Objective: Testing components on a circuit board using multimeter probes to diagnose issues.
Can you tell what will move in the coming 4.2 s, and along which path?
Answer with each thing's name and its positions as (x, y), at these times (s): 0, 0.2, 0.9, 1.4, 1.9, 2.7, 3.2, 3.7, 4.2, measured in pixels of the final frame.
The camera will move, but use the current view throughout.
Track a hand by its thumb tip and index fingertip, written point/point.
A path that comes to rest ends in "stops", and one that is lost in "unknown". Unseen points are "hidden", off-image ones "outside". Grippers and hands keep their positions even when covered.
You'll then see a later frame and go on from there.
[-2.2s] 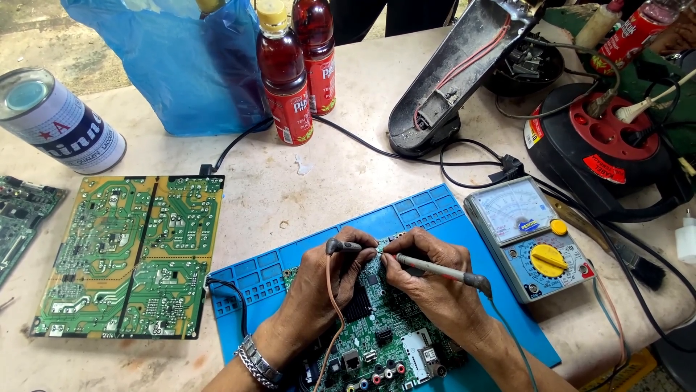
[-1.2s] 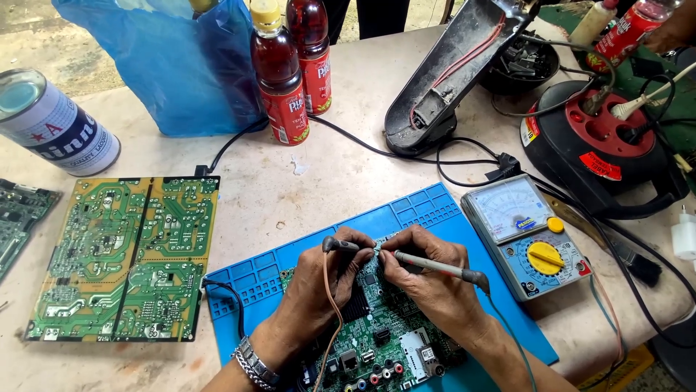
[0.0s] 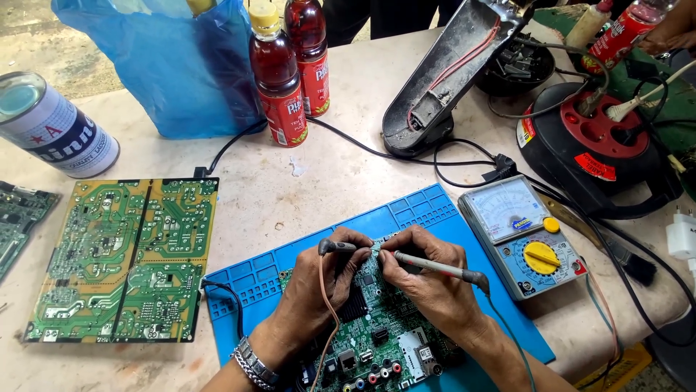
grey multimeter probe with orange lead: (338, 247) (340, 247) (340, 247) (331, 240) (340, 236) (339, 235) (341, 237) (342, 235) (274, 243)
left hand: (368, 254)/(369, 248) (369, 254)/(368, 249) (368, 253)/(368, 250) (364, 243)/(366, 242) (369, 242)/(370, 240) (368, 240)/(371, 240) (370, 244)/(372, 242) (369, 242)/(373, 241) (315, 238)/(321, 234)
right hand: (380, 256)/(381, 253) (380, 258)/(381, 257) (380, 259)/(380, 257) (387, 248)/(389, 246) (383, 252)/(384, 252) (382, 252)/(383, 250) (382, 249)/(382, 248) (380, 251)/(380, 246) (388, 245)/(388, 238)

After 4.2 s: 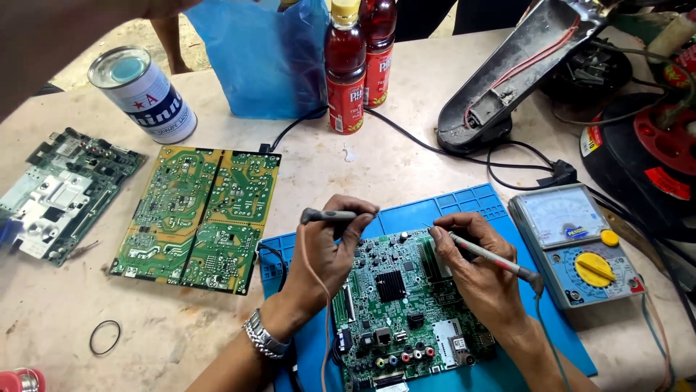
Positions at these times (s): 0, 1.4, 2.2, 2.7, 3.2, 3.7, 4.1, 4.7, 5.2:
grey multimeter probe with orange lead: (332, 217) (341, 235) (337, 232) (343, 231) stops
grey multimeter probe with green lead: (490, 257) (445, 260) (445, 258) (442, 270) (442, 271) (434, 280) (433, 280) (440, 274) (438, 271)
left hand: (370, 217)/(375, 214) (374, 243)/(378, 242) stops
right hand: (436, 235)/(435, 229) (394, 254)/(391, 252) (394, 251)/(393, 247) (390, 261)/(391, 250) (390, 262)/(391, 249) (387, 269)/(386, 257) (387, 268)/(385, 256) (390, 264)/(391, 250) (389, 263)/(389, 249)

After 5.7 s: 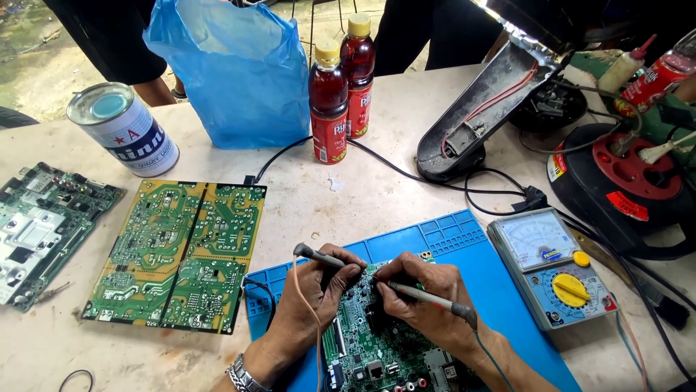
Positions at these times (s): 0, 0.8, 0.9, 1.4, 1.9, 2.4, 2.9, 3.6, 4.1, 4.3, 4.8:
grey multimeter probe with green lead: (427, 297) (428, 283) (426, 285) (421, 287) stops

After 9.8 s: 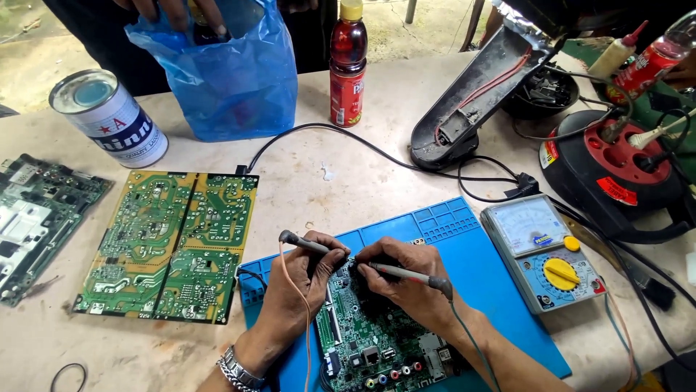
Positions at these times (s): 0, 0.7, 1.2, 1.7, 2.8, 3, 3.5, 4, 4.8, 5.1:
grey multimeter probe with orange lead: (309, 245) (306, 246) (309, 243) (308, 244) (308, 255) (309, 256) (311, 274) (320, 277) stops
grey multimeter probe with green lead: (406, 274) (404, 274) (619, 310) (485, 247) (426, 256) (424, 248) (428, 271) (424, 274) stops
left hand: (341, 252)/(347, 254) (340, 253)/(347, 254) (344, 254)/(348, 254) (341, 248)/(344, 248) (343, 260)/(349, 257) (345, 262)/(351, 258) (346, 286)/(350, 281) (353, 292)/(355, 286) stops
right hand: (360, 272)/(357, 260) (364, 270)/(361, 261) (562, 281)/(561, 264) (430, 219)/(410, 209) (377, 268)/(371, 264) (375, 258)/(368, 256) (375, 286)/(372, 280) (372, 290)/(373, 286) stops

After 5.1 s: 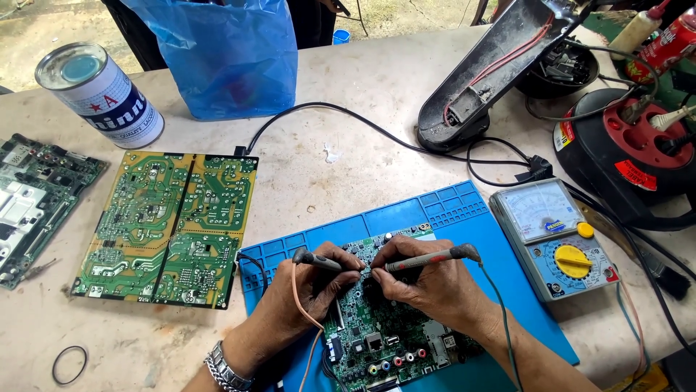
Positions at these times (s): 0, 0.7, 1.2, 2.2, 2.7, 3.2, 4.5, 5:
grey multimeter probe with green lead: (426, 258) (421, 260) (429, 285) (424, 288) (417, 286) stops

